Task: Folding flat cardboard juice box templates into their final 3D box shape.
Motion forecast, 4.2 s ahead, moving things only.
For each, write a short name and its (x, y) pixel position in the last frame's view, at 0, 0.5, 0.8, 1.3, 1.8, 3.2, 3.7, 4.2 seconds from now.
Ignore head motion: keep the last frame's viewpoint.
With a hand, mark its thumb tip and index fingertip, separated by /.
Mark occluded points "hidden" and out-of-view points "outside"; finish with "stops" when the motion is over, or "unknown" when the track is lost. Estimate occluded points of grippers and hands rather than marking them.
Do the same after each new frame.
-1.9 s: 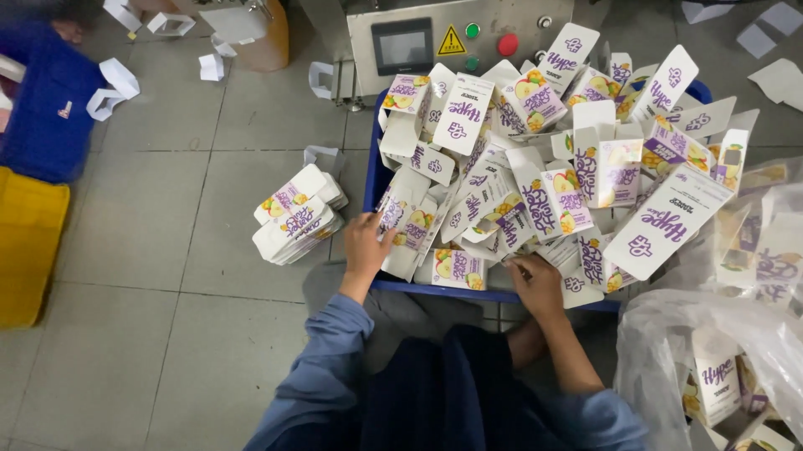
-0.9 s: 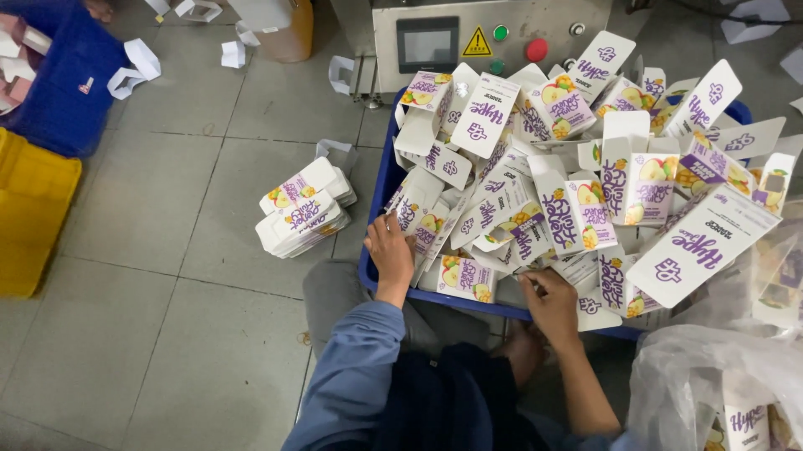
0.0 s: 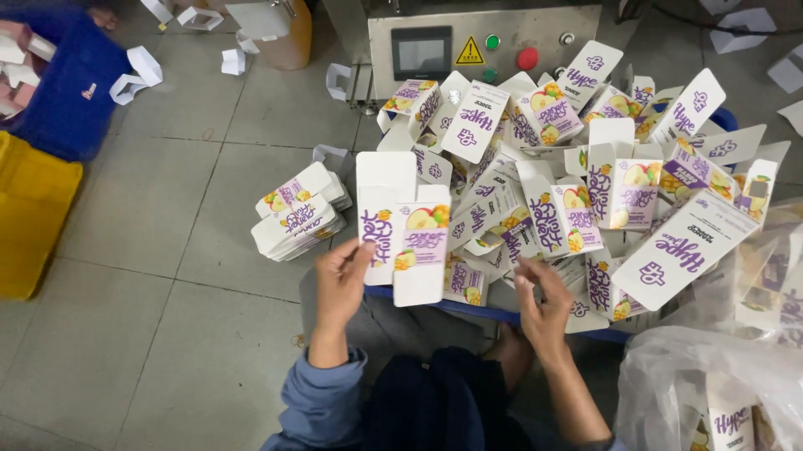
white and purple juice carton: (403, 231) (468, 268) (497, 283) (469, 233) (493, 281) (551, 333) (514, 268) (490, 306)
left hand: (382, 245)/(387, 240) (471, 286)/(507, 239) (493, 334)/(513, 245) (490, 241)/(462, 229) (433, 244)/(481, 236) (535, 389)/(559, 285) (515, 306)/(491, 237) (490, 295)/(477, 285)
right hand: (518, 273)/(517, 257) (478, 276)/(494, 244) (510, 276)/(524, 256) (505, 277)/(522, 235) (504, 293)/(509, 264) (581, 331)/(548, 269) (522, 273)/(569, 224) (500, 297)/(510, 295)

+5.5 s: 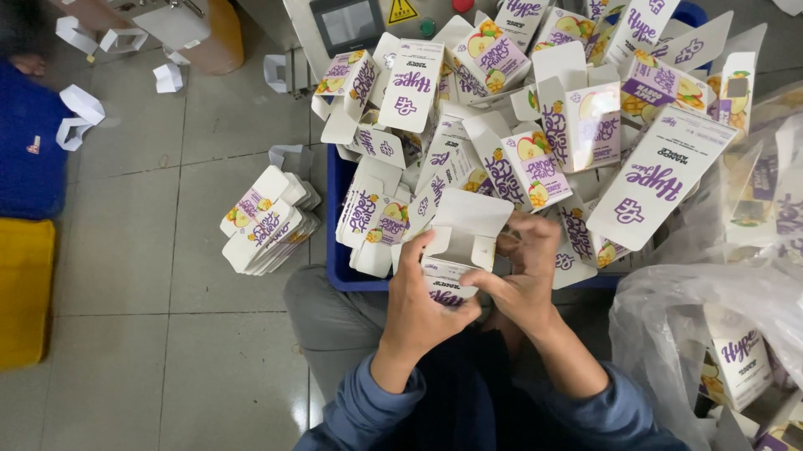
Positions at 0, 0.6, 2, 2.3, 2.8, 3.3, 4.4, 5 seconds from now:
white and purple juice carton: (459, 253) (456, 263) (462, 284) (453, 277) (348, 180) (490, 54) (452, 32) (452, 32)
white and purple juice carton: (374, 217) (374, 217) (374, 217) (374, 217) (374, 217) hidden (379, 199) (373, 226)
left hand: (470, 293)/(427, 226) (465, 298)/(412, 222) (471, 323)/(429, 216) (472, 318)/(420, 211) (349, 191)/(283, 154) (495, 71)/outside (388, 225)/(363, 211) (382, 246)/(370, 239)
right hand: (466, 277)/(519, 222) (464, 271)/(463, 232) (458, 276)/(441, 242) (432, 325)/(427, 244) (569, 228)/(605, 180) (601, 229)/(626, 203) (416, 267)/(428, 274) (427, 254)/(427, 216)

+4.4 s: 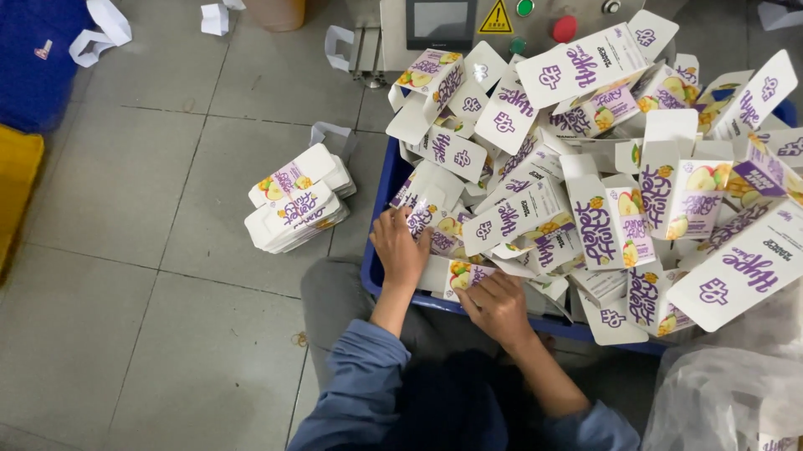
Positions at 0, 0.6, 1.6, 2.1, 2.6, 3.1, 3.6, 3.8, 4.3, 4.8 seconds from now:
white and purple juice carton: (429, 207) (456, 244) (477, 245) (481, 260) (510, 273) (518, 317) (537, 341) (541, 322) (544, 359) (537, 277)
left hand: (429, 235)/(409, 215) (462, 268)/(446, 256) (489, 264)/(461, 220) (491, 256)/(479, 275) (482, 300)/(469, 235) (530, 354)/(490, 270) (547, 355)/(532, 304) (543, 344)/(524, 302) (547, 413)/(567, 301) (529, 323)/(513, 257)
right hand: (458, 287)/(470, 298) (490, 282)/(502, 243) (493, 302)/(518, 248) (506, 285)/(532, 247) (526, 302)/(523, 297) (525, 343)/(571, 282) (553, 355)/(542, 311) (561, 333)/(546, 308) (586, 344)/(560, 321) (557, 304)/(614, 239)

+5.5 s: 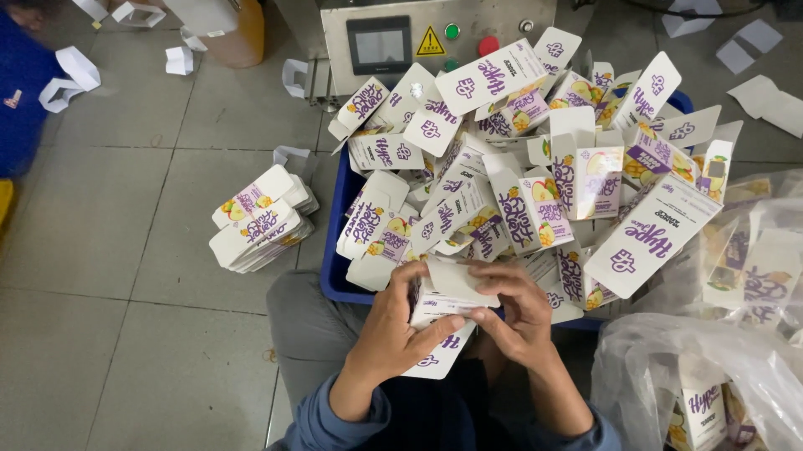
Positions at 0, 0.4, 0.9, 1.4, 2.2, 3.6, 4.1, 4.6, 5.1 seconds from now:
white and purple juice carton: (445, 313) (451, 289) (467, 294) (458, 291) (450, 296) (503, 108) stops
white and purple juice carton: (379, 229) (379, 229) (379, 229) (379, 229) (379, 229) (379, 229) (379, 229) (374, 217) (425, 265)
left hand: (459, 322)/(432, 276) (469, 322)/(426, 251) (471, 329)/(448, 258) (465, 327)/(442, 248) (466, 326)/(430, 239) (517, 154)/(486, 55) (382, 223)/(360, 203) (381, 239)/(373, 222) (414, 284)/(416, 259)
right hand: (475, 310)/(478, 290) (475, 306)/(479, 277) (491, 272)/(484, 252) (486, 283)/(470, 253) (459, 295)/(475, 274) (600, 269)/(623, 238) (572, 261)/(588, 243) (521, 271)/(527, 255) (463, 284)/(462, 260)

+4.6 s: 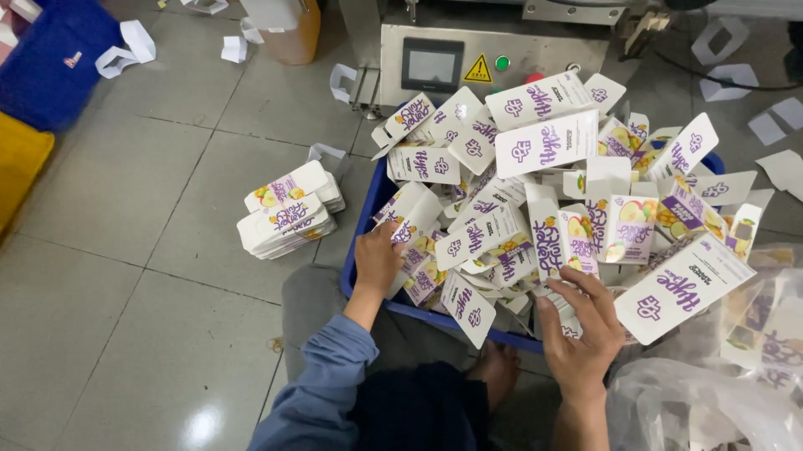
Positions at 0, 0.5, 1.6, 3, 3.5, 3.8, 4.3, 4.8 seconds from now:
white and purple juice carton: (408, 223) (478, 270) (481, 271) (537, 247) (532, 316) (588, 275) (629, 311) (602, 324)
left hand: (401, 247)/(396, 229) (446, 291)/(448, 268) (472, 309)/(462, 245) (487, 253)/(497, 252) (485, 307)/(498, 316) (524, 294)/(491, 228) (545, 331)/(523, 245) (530, 314)/(512, 305)
right hand: (545, 296)/(554, 282) (485, 301)/(486, 278) (469, 335)/(464, 267) (525, 291)/(503, 288) (478, 325)/(502, 284) (563, 305)/(583, 293) (554, 324)/(582, 264) (555, 308)/(551, 313)

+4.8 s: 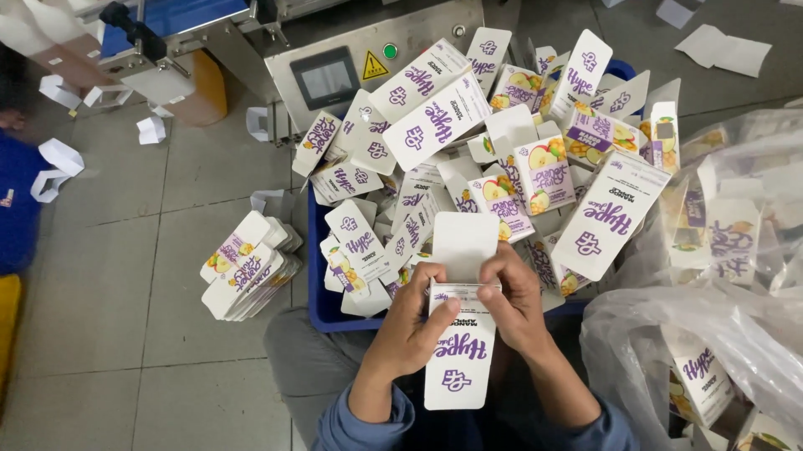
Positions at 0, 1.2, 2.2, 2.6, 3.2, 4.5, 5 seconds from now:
white and purple juice carton: (460, 313) (464, 284) (455, 289) (634, 220) (541, 167) (537, 173) (537, 173)
white and purple juice carton: (356, 253) (356, 253) (356, 253) (356, 253) (356, 253) (390, 261) (406, 258)
left hand: (457, 301)/(445, 295) (464, 324)/(437, 244) (459, 328)/(428, 251) (403, 322)/(339, 251) (369, 262)/(317, 247) (420, 276)/(393, 260) (383, 257)/(386, 241)
right hand: (482, 285)/(485, 289) (481, 262)/(476, 245) (451, 298)/(444, 268) (631, 278)/(712, 245) (538, 223)/(562, 197) (476, 269)/(458, 246) (475, 269)/(468, 225)

